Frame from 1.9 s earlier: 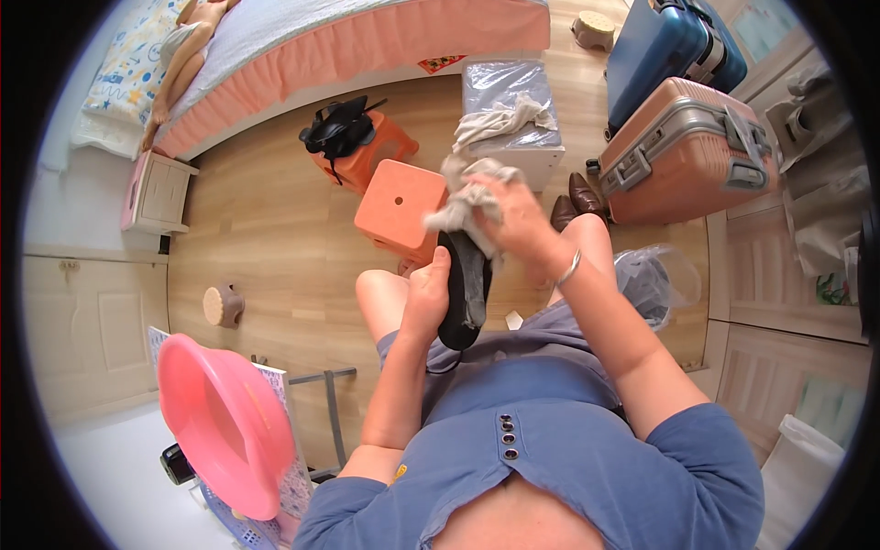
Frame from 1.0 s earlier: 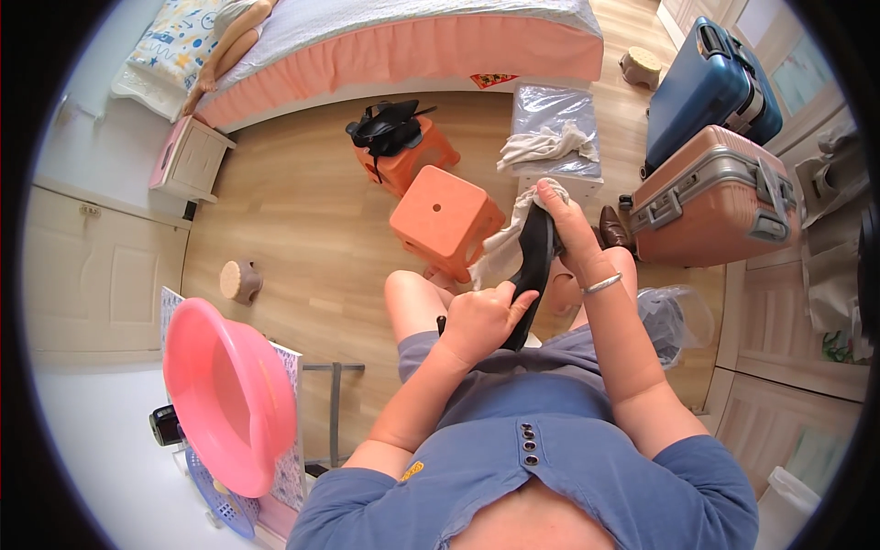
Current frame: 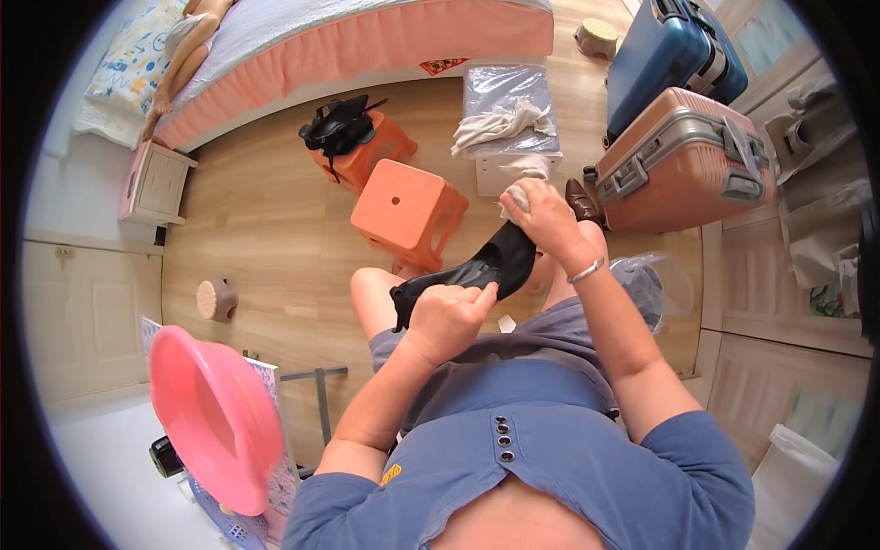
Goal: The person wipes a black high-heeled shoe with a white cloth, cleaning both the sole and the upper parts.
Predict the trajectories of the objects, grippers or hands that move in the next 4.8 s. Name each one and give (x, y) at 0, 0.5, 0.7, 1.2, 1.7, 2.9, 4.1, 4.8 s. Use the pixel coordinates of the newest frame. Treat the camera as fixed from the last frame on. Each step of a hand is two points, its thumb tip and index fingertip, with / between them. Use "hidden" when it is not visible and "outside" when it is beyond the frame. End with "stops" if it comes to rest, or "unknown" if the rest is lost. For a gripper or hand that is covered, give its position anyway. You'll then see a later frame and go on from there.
black high-heeled shoe: (474, 269) (456, 260) (460, 249) (425, 291) (421, 236) (457, 275) (449, 240) (441, 267)
white wiping cloth: (517, 199) (521, 187) (508, 186) (492, 190) (491, 218) (464, 244) (512, 202) (489, 213)
left hand: (480, 302)/(489, 287) (499, 267)/(497, 252) (439, 209)/(480, 202) (474, 241)/(504, 233) (516, 293)/(510, 277) (488, 329)/(475, 334) (466, 251)/(459, 221) (406, 232)/(429, 228)
right hand: (502, 200)/(516, 189) (505, 179)/(518, 178) (492, 186)/(500, 177) (473, 193)/(485, 190) (511, 206)/(491, 176) (462, 266)/(456, 251) (507, 206)/(507, 175) (487, 225)/(484, 184)

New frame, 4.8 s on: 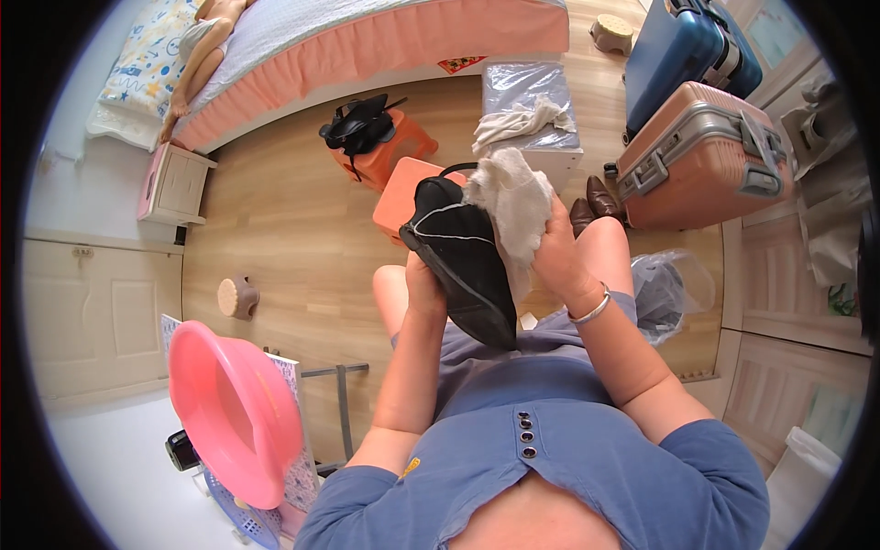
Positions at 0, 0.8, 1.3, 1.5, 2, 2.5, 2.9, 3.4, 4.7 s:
black high-heeled shoe: (463, 261) (450, 271) (433, 246) (432, 243) (437, 230) (422, 225) (444, 238) (418, 216) (423, 223)
white wiping cloth: (512, 206) (449, 232) (484, 221) (467, 213) (502, 199) (460, 236) (477, 211) (463, 224) (481, 217)
left hand: (428, 226)/(452, 222) (413, 227)/(431, 211) (393, 218)/(414, 201) (387, 211)/(412, 197) (415, 220)/(442, 208) (413, 223)/(444, 211) (430, 225)/(447, 215) (419, 219)/(447, 206) (408, 222)/(433, 205)
right hand: (509, 218)/(506, 178) (475, 259)/(460, 239) (445, 233)/(438, 218) (445, 211)/(440, 209) (499, 188)/(517, 173) (441, 292)/(432, 256) (474, 205)/(473, 206) (443, 255)/(446, 234) (458, 235)/(475, 200)

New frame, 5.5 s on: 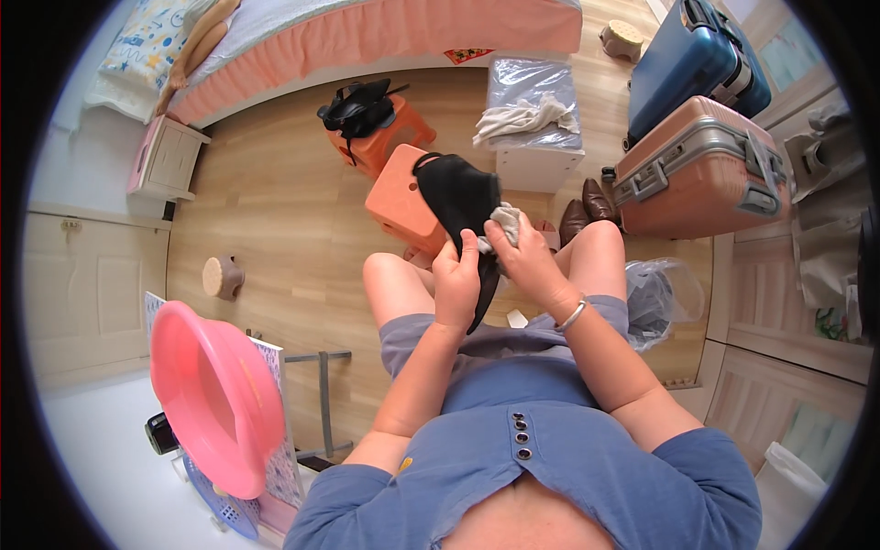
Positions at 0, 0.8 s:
white wiping cloth: (503, 228) (551, 220)
left hand: (465, 232)/(480, 231) (497, 253)/(473, 269)
right hand: (490, 227)/(501, 218) (580, 198)/(559, 186)

